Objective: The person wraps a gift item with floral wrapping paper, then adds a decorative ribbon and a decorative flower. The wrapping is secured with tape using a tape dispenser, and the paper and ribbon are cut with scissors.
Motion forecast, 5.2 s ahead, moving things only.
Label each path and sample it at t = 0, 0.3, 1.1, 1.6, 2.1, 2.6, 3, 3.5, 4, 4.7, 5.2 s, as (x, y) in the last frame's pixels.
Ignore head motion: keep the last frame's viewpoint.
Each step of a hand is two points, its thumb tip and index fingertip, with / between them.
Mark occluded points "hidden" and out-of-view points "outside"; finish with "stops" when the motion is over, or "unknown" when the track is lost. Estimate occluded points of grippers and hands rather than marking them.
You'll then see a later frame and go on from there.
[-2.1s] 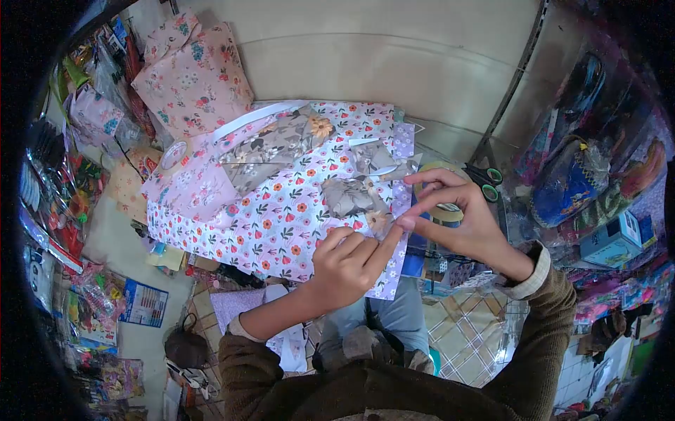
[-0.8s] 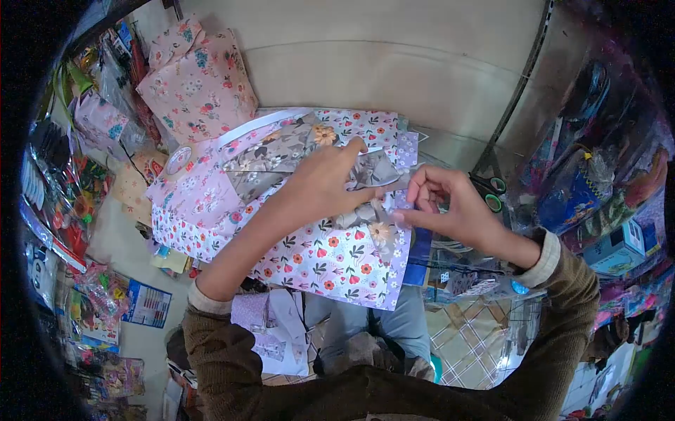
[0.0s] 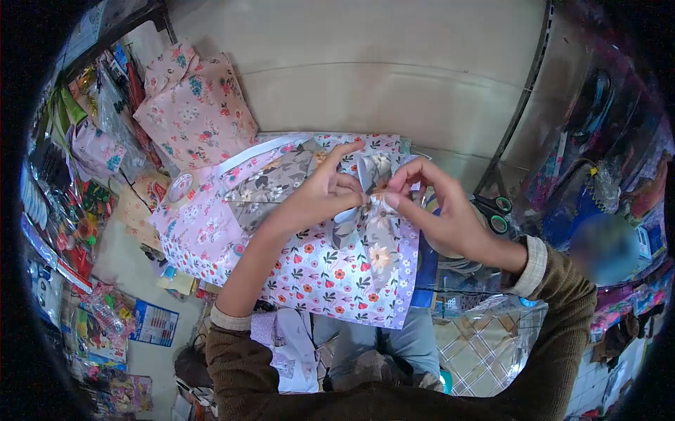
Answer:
grey floral paper bow: (369, 201) (362, 194) (365, 183) (364, 182) (362, 185) (365, 184) (364, 185) (360, 180) (364, 181) (358, 183) (363, 180)
left hand: (364, 200)/(363, 146) (351, 184)/(348, 139) (358, 180)/(338, 131) (354, 181)/(339, 131) (352, 186)/(338, 134) (354, 185)/(339, 131) (355, 183)/(340, 131) (355, 190)/(333, 122) (355, 190)/(327, 122) (349, 183)/(324, 126) (351, 182)/(327, 130)
right hand: (388, 206)/(394, 190) (373, 195)/(376, 177) (368, 179)/(384, 127) (371, 179)/(380, 129) (366, 184)/(378, 132) (364, 184)/(379, 136) (369, 186)/(382, 131) (370, 190)/(388, 116) (384, 186)/(386, 110) (374, 186)/(366, 165) (380, 187)/(379, 168)

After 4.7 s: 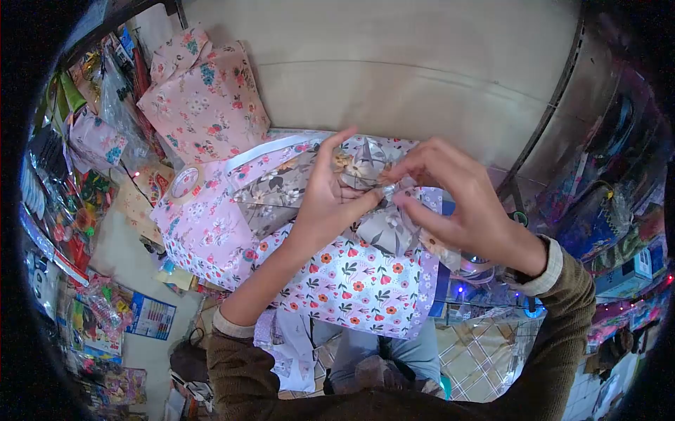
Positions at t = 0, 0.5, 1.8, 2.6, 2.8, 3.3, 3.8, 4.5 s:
grey floral paper bow: (385, 193) (390, 190) (394, 204) (401, 210) (401, 198) (393, 188) stops
left hand: (374, 192)/(350, 128) (378, 191)/(352, 133) (386, 205)/(364, 134) (391, 212)/(374, 133) (385, 201)/(360, 136) (380, 183)/(354, 143) stops
right hand: (408, 200)/(403, 177) (412, 200)/(414, 181) (406, 190)/(398, 199) (424, 178)/(413, 192) (429, 181)/(426, 187) (412, 199)/(409, 185) (407, 202)/(405, 188) (406, 204)/(405, 189)

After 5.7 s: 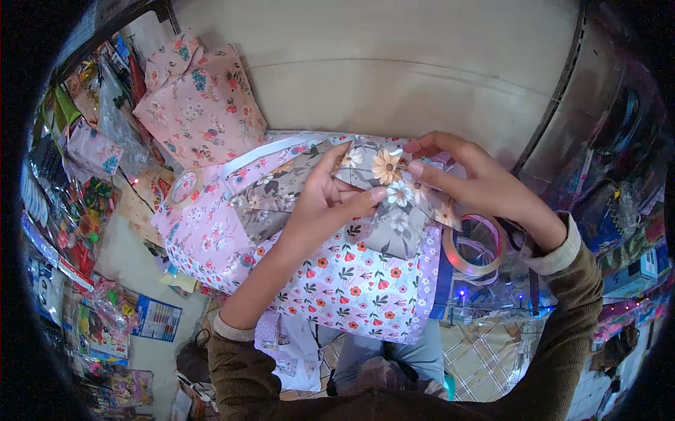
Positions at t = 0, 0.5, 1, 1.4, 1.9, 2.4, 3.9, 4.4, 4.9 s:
left hand: (380, 192)/(354, 145) (377, 191)/(352, 149) (377, 189)/(355, 148) (375, 190)/(359, 151) (376, 194)/(357, 145) (373, 198)/(352, 146) (372, 183)/(345, 134) (389, 199)/(387, 189) (372, 186)/(372, 176)
right hand: (415, 175)/(410, 151) (412, 180)/(409, 145) (433, 152)/(424, 133) (415, 187)/(401, 174) (395, 200)/(390, 194) (402, 207)/(396, 194) (415, 194)/(415, 174) (405, 198)/(400, 177) (437, 160)/(424, 125)

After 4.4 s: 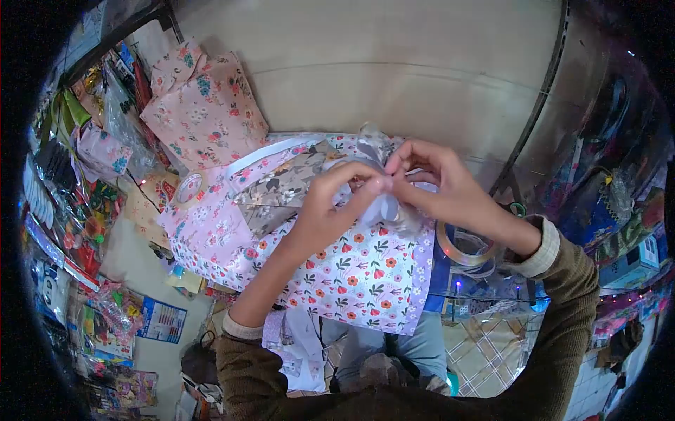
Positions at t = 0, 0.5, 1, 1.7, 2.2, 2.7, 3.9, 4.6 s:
grey floral paper bow: (384, 189) (374, 176) (379, 217) (386, 235) (396, 238) stops
roll of clear tape: (466, 234) (466, 234) (466, 234) (469, 235) (469, 234) (467, 234) (445, 215) (436, 225)
left hand: (381, 190)/(379, 181) (364, 178)/(365, 170) (378, 218)/(373, 212) (384, 232)/(376, 239) (385, 232)/(387, 197) (381, 277)/(388, 242) (398, 252)/(391, 208) (390, 234)/(384, 215)
right hand: (395, 189)/(390, 169) (421, 151)/(408, 119) (420, 206)/(414, 198) (452, 209)/(451, 210) (460, 208)/(459, 207) (461, 214)/(462, 209) (465, 265)/(460, 249) (465, 271)/(458, 260)

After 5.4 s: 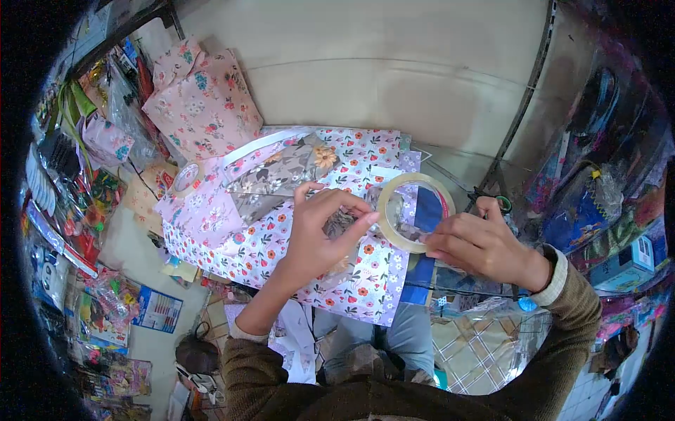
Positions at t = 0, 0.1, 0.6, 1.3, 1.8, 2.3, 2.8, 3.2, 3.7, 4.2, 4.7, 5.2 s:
roll of clear tape: (416, 213) (416, 213) (420, 210) (423, 216) (467, 213) (462, 244) (470, 233) (457, 245) stops
black and green scissors: (487, 199) (487, 199) (487, 199) (487, 199) (487, 199) (487, 199) (487, 199) (478, 199) (484, 194) (476, 209) (457, 225) (460, 221)
left hand: (373, 221)/(361, 216) (372, 220)/(362, 216) (358, 210)/(357, 205) (368, 215)/(365, 212) (387, 254)/(385, 252) (366, 249)/(362, 248) (356, 250)/(350, 251) (351, 245)/(343, 245) (355, 240)/(344, 235) (354, 229)/(339, 223) (355, 229)/(341, 225) (350, 235)/(337, 231)
right hand: (439, 258)/(433, 244) (439, 258)/(431, 243) (441, 255)/(434, 239) (439, 259)/(441, 241) (448, 234)/(461, 218) (475, 287)/(466, 260) (458, 261)/(462, 247) (493, 203)/(493, 190) (506, 212)/(501, 186) (511, 235)/(492, 184) (505, 226)/(474, 200) (506, 225)/(482, 203)

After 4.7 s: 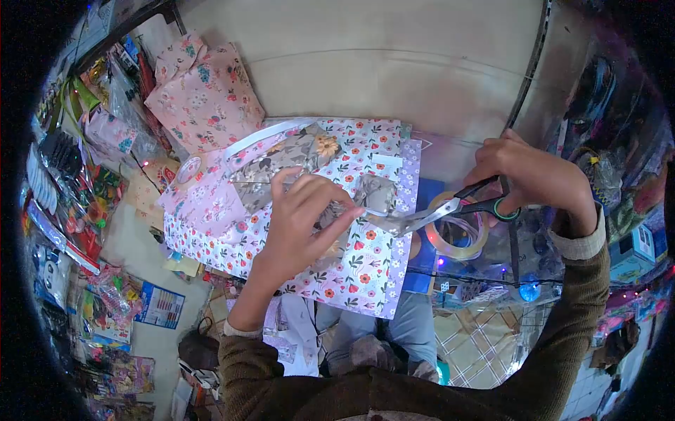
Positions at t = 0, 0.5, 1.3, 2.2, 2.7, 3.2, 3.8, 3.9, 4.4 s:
grey floral paper bow: (365, 212) (365, 212) (361, 197) (361, 196) (363, 196) (368, 195) (364, 194) stops
roll of clear tape: (457, 225) (457, 225) (457, 225) (457, 225) (453, 208) (455, 210) (459, 201) (459, 197) (461, 196)
black and green scissors: (458, 205) (460, 202) (478, 175) (484, 163) stops
left hand: (357, 213)/(344, 209) (352, 218)/(340, 214) (375, 242)/(371, 224) (374, 237)/(371, 214) (372, 234)/(360, 214) (373, 232)/(358, 213) (357, 224)/(357, 217) stops
right hand: (505, 211)/(474, 185) (506, 210)/(482, 188) (504, 191)/(500, 172) (438, 190)/(423, 172) (424, 193)/(425, 192) (431, 194)/(430, 192) (455, 183)/(450, 172) (459, 178)/(456, 164) (396, 241)/(381, 214)

